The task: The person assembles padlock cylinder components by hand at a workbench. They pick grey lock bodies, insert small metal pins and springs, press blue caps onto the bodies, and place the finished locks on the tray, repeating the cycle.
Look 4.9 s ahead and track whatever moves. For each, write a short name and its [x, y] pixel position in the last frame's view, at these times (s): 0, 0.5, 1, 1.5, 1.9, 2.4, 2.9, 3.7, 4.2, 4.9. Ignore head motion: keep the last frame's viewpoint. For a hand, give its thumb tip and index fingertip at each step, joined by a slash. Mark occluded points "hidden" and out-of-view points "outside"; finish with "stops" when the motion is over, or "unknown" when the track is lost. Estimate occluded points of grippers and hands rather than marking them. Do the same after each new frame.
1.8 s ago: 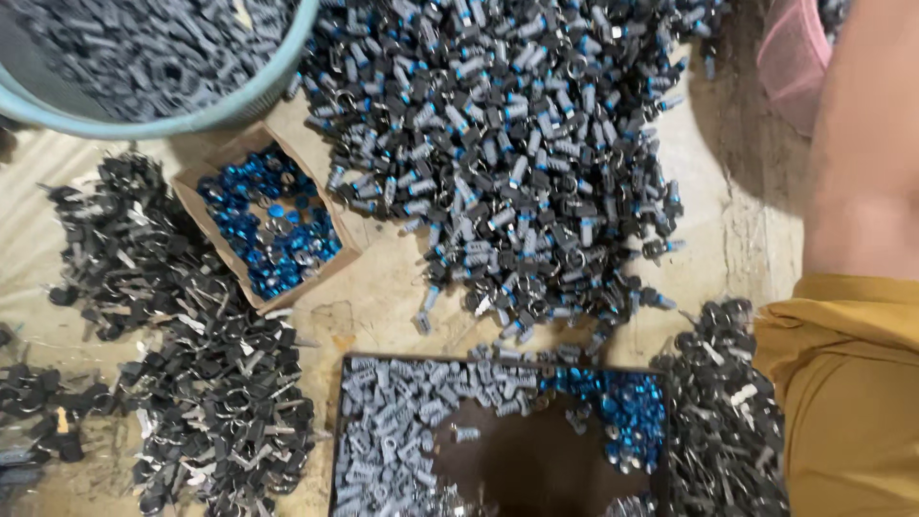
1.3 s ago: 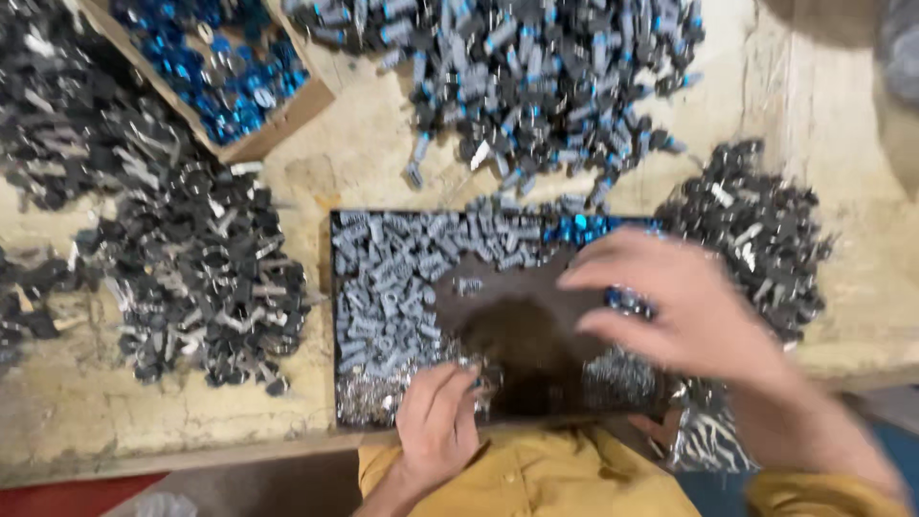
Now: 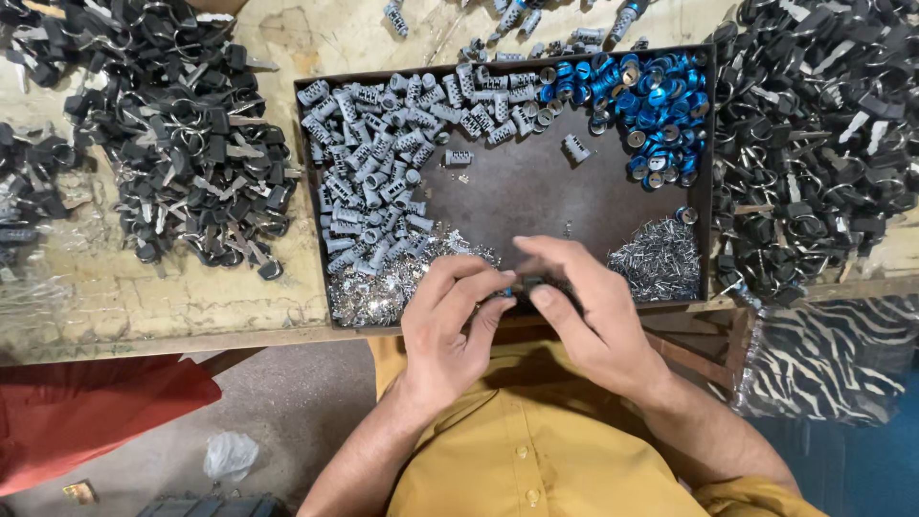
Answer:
grey lock cylinder with blue cap: [501, 293] [488, 295] [513, 319] [502, 323] [522, 230] [517, 208] [512, 186] stops
pair of black-headed keys on a ring: [533, 284] [530, 283] [578, 296] [537, 314] [542, 224] [545, 188] [547, 152] stops
left hand: [504, 297]/[502, 278] [497, 297]/[490, 283] [504, 313]/[524, 312] [511, 325]/[508, 305] [507, 312]/[482, 261] [453, 286]/[449, 274] [512, 353]/[510, 342] [498, 316]/[497, 319] [503, 321]/[494, 323] [509, 328]/[501, 328]
right hand: [547, 292]/[533, 248] [542, 286]/[517, 254] [509, 333]/[528, 295] [546, 325]/[521, 290] [527, 234]/[513, 196] [473, 197]/[469, 181] [523, 329]/[535, 314] [622, 189]/[623, 171] [615, 180]/[614, 173] [619, 187]/[614, 174]

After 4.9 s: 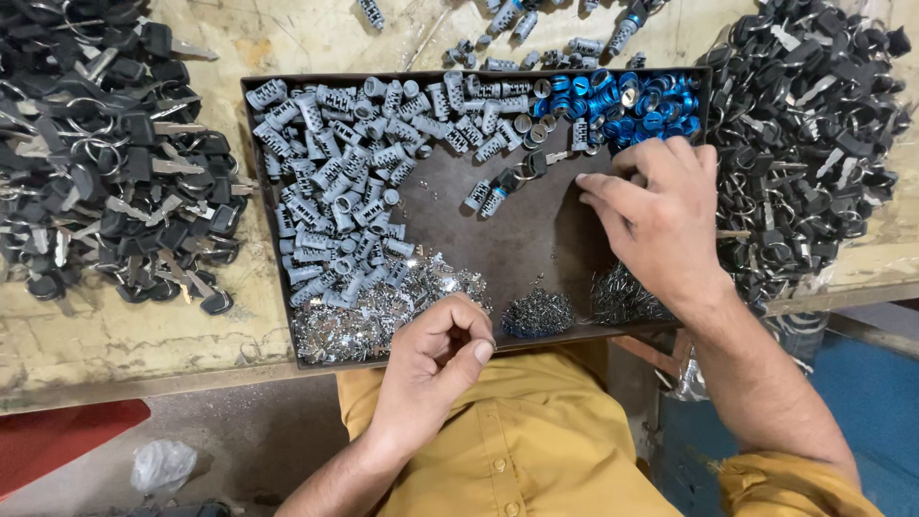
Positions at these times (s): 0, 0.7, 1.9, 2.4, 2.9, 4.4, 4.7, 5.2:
grey lock cylinder body: hidden hidden hidden hidden hidden [492, 305] [523, 331] [524, 343]
left hand: [486, 349]/[478, 351] [520, 334]/[516, 337] [504, 340]/[499, 341] [538, 340]/[538, 345] [533, 343]/[532, 343] [470, 322]/[466, 325] [497, 338]/[491, 344] [510, 349]/[498, 343]
right hand: [593, 198]/[590, 186] [546, 333]/[542, 330] [674, 297]/[677, 286] [548, 351]/[569, 346] [542, 350]/[562, 343] [498, 311]/[491, 293] [526, 329]/[523, 308] [516, 339]/[535, 320]

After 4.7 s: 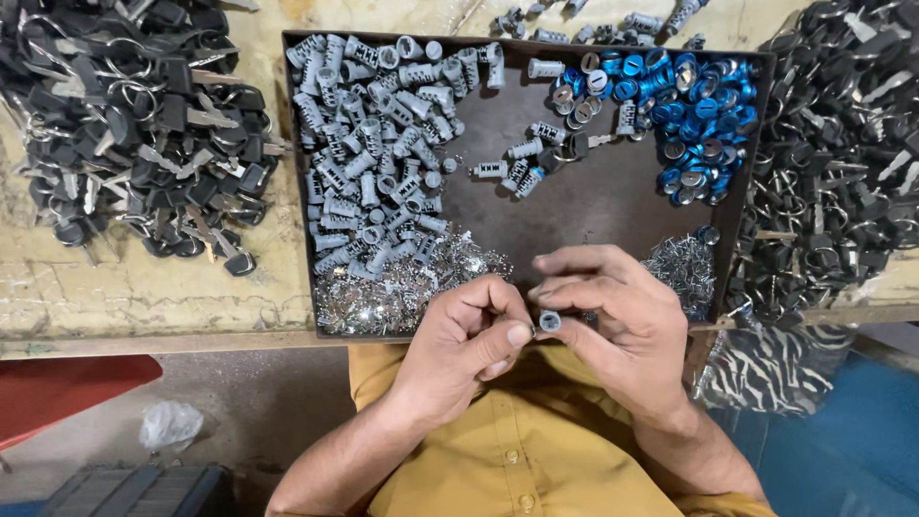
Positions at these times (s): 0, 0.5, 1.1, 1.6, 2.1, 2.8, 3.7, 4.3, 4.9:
pair of black-headed keys on a ring: [572, 148] [572, 148] [572, 148] [572, 148] [572, 148] [572, 148] [572, 148] [572, 280] [555, 332]
grey lock cylinder body: [549, 322] [549, 335] [536, 324] [513, 317] [514, 318] [516, 319] [522, 309] [495, 300] [499, 312]
blue metal cap: hidden hidden hidden hidden hidden [525, 324] [529, 310] [505, 302] hidden
grey lock cylinder body: hidden hidden hidden hidden hidden hidden [504, 111] [480, 125] [480, 125]
left hand: [522, 327]/[514, 333] [534, 339]/[521, 333] [530, 336]/[525, 316] [510, 320]/[505, 312] [525, 323]/[518, 314] [527, 333]/[511, 276] [531, 317]/[525, 298] [508, 312]/[508, 290] [518, 350]/[524, 329]
right hand: [552, 321]/[552, 298] [541, 329]/[563, 311] [553, 329]/[563, 317] [606, 173]/[609, 156] [599, 252]/[583, 229] [536, 377]/[537, 317] [611, 146]/[621, 83] [581, 295]/[587, 272] [541, 345]/[547, 320]

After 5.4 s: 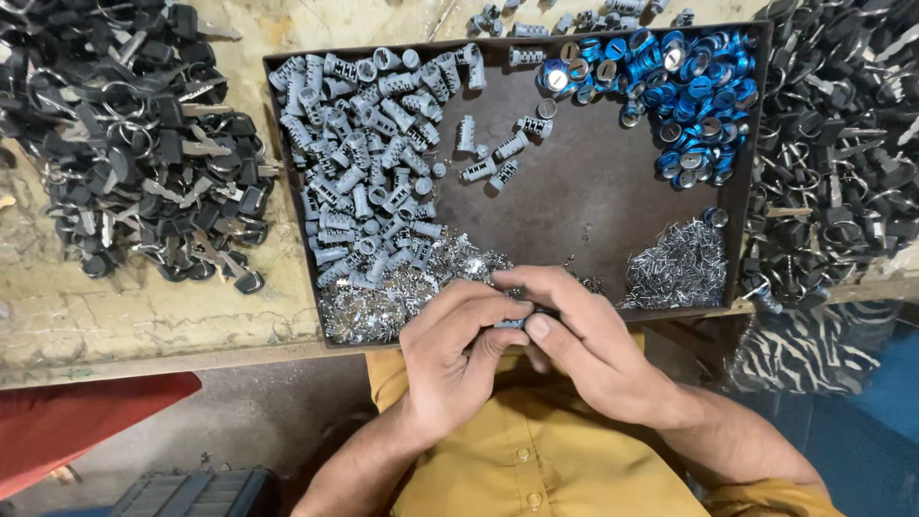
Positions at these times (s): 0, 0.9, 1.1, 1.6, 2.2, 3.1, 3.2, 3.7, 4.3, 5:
pair of black-headed keys on a ring: [543, 312] [621, 322] [596, 351] [550, 360] hidden hidden hidden hidden hidden hidden
grey lock cylinder body: [508, 323] [540, 341] [519, 331] [518, 353] hidden hidden hidden hidden hidden hidden
blue metal cap: hidden [552, 348] [529, 337] [532, 353] hidden hidden hidden hidden hidden hidden
left hand: [523, 327]/[516, 309] [534, 339]/[554, 348] [518, 336]/[530, 326] [535, 357]/[529, 331] [354, 324]/[310, 291] [292, 342]/[280, 302] [291, 339]/[282, 301] [283, 333]/[273, 303] [302, 329]/[291, 307] [319, 317]/[299, 300]
right hand: [540, 325]/[514, 280] [526, 380]/[558, 324] [546, 375]/[558, 321] [528, 421]/[523, 296] [671, 235]/[739, 164] [702, 290]/[725, 237] [700, 288]/[725, 236] [835, 322]/[898, 289] [828, 213]/[908, 162] [749, 269]/[768, 264]

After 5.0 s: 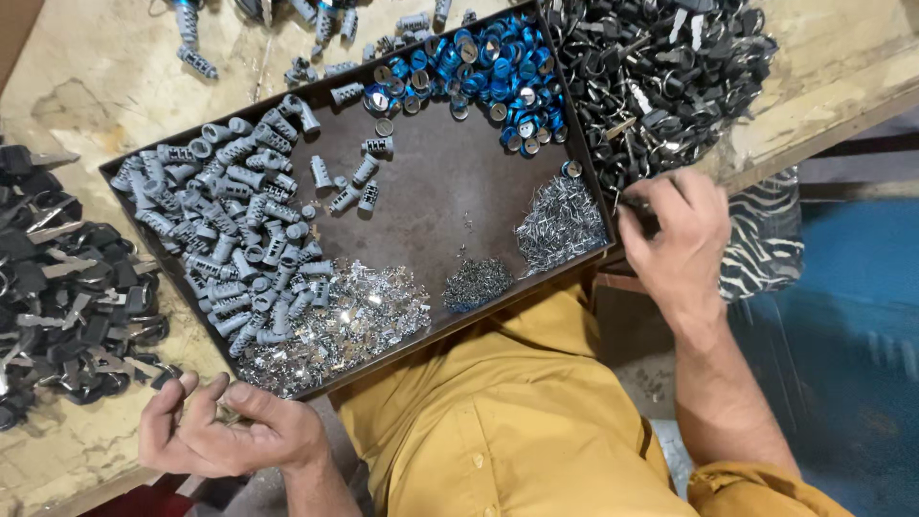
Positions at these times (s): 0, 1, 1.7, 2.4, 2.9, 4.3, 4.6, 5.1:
grey lock cylinder with blue cap: hidden [728, 122] [675, 147] [675, 147] [675, 147] hidden hidden hidden
grey lock cylinder with blue cap: hidden hidden hidden [662, 198] [724, 160] [663, 148] stops
left hand: [224, 390]/[211, 381] [269, 373]/[263, 376] [227, 397]/[226, 395] [224, 377]/[219, 390] [226, 372]/[220, 384] [302, 401]/[292, 395] [356, 363]/[342, 351] [418, 364]/[409, 355]
right hand: [624, 207]/[634, 197] [741, 138]/[742, 128] [654, 209]/[675, 199] [641, 204]/[660, 195] [712, 161]/[733, 146] [380, 312]/[369, 304] [408, 306]/[388, 300] [421, 356]/[414, 345]

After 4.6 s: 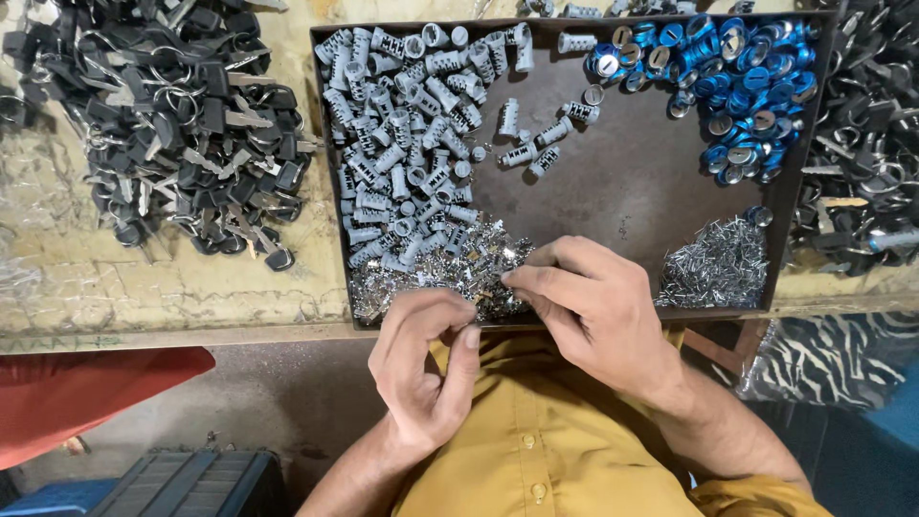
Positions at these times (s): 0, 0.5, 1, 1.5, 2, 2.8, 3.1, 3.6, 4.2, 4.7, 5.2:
left hand: [468, 326]/[461, 310] [522, 351]/[516, 339] [547, 360]/[540, 351] [536, 330]/[526, 328] [534, 333]/[524, 332] [583, 325]/[578, 325] [583, 327]/[576, 329] [584, 326]/[577, 327] [562, 318]/[559, 319] [588, 321]/[587, 327] [585, 319]/[586, 324]
right hand: [531, 290]/[518, 276] [533, 347]/[540, 336] [557, 353]/[569, 342] [642, 232]/[636, 225] [647, 245]/[648, 232] [611, 334]/[611, 325] [610, 338]/[610, 326] [628, 316]/[629, 289] [760, 285]/[762, 270] [612, 333]/[633, 325] [600, 329]/[622, 322]

